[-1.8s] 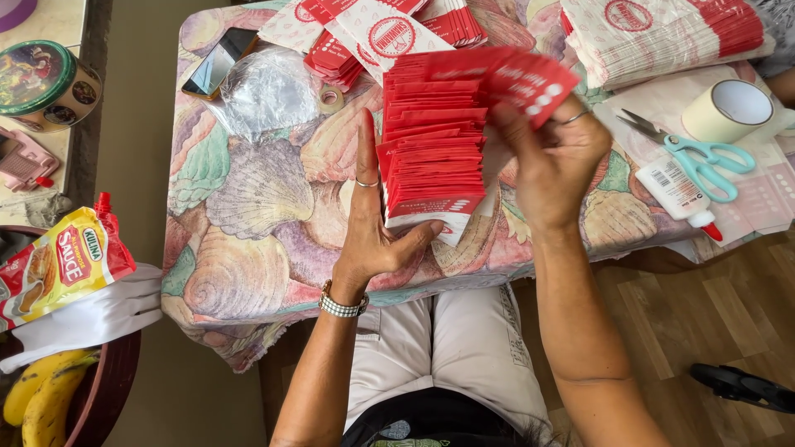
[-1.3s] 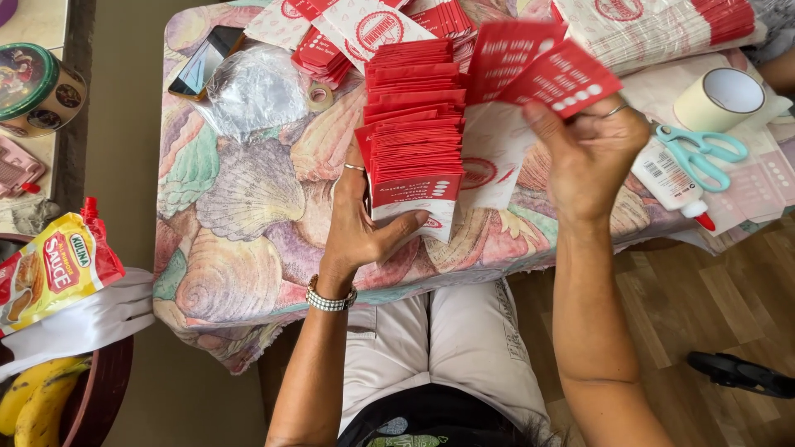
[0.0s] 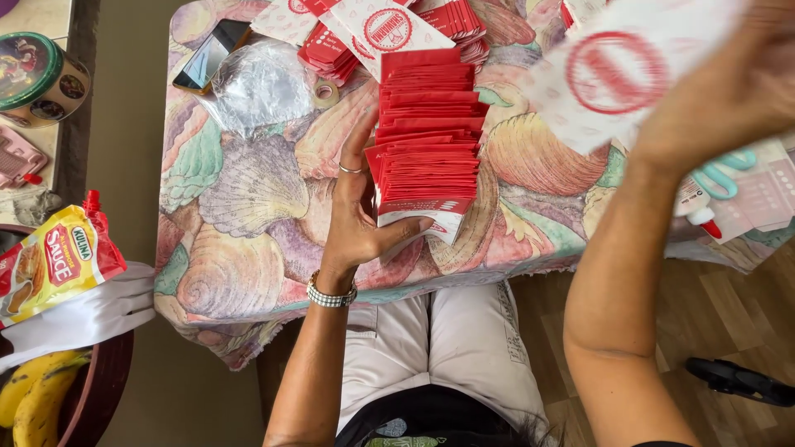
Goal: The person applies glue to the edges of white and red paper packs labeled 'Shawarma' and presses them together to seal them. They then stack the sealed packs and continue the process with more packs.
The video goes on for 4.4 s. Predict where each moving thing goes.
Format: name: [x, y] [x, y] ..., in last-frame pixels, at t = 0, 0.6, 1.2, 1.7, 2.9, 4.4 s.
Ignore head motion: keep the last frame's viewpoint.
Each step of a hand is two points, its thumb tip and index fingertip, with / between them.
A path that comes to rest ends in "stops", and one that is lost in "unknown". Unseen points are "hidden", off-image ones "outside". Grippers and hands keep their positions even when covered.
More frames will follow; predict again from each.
thick stack of red and white paper packs: [427, 143] [425, 131] [437, 128] [431, 138] stops
pair of red and white Shawarma packs: hidden hidden hidden hidden [496, 145] [596, 236]
left hand: [432, 224]/[375, 109] [430, 211]/[367, 102] [429, 224]/[370, 112] [438, 227]/[381, 123] [434, 230]/[374, 126] [427, 220]/[389, 137]
right hand: outside/[765, 15] [484, 203]/[449, 120] [415, 229]/[430, 168] [549, 235]/[547, 55] [511, 127]/[533, 94] [568, 261]/[627, 188]

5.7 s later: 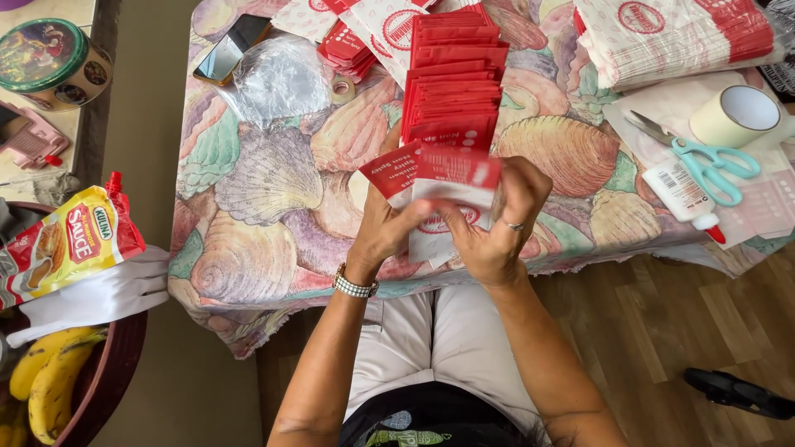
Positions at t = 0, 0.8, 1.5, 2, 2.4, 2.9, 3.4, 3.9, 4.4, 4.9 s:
thick stack of red and white paper packs: [453, 99] [455, 96] [457, 111] [458, 115] [452, 99] [451, 103] [451, 121] [459, 137] stops
pair of red and white Shawarma packs: [441, 199] [464, 193] [463, 196] [456, 193] [490, 184] [477, 188] [573, 216] hidden hidden hidden
left hand: [442, 207]/[431, 145] [447, 214]/[412, 121] [456, 223]/[402, 117] [418, 210]/[408, 120] [422, 184]/[406, 128] [423, 177]/[407, 125] [425, 183]/[407, 125] [452, 230]/[408, 131] [454, 217]/[406, 116] [461, 223]/[407, 120]
right hand: [433, 196]/[499, 162] [466, 226]/[489, 227] [427, 235]/[506, 182] [455, 209]/[496, 179] [489, 205]/[508, 203] [473, 209]/[502, 198] [531, 232]/[567, 209] [425, 237]/[500, 159] [437, 240]/[501, 139] [559, 154]/[550, 71]

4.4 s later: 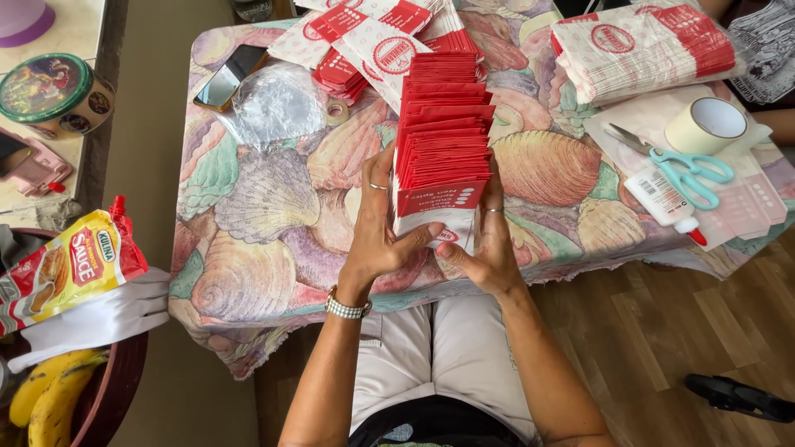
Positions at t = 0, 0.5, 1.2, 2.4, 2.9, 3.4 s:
red and white Shawarma pack: hidden hidden [494, 121] [509, 149] [500, 154] [518, 161]
right hand: [430, 249]/[486, 153] [535, 163]/[524, 90] [531, 77]/[536, 87] [504, 152]/[538, 117] [491, 143]/[525, 99] [488, 135]/[534, 87]

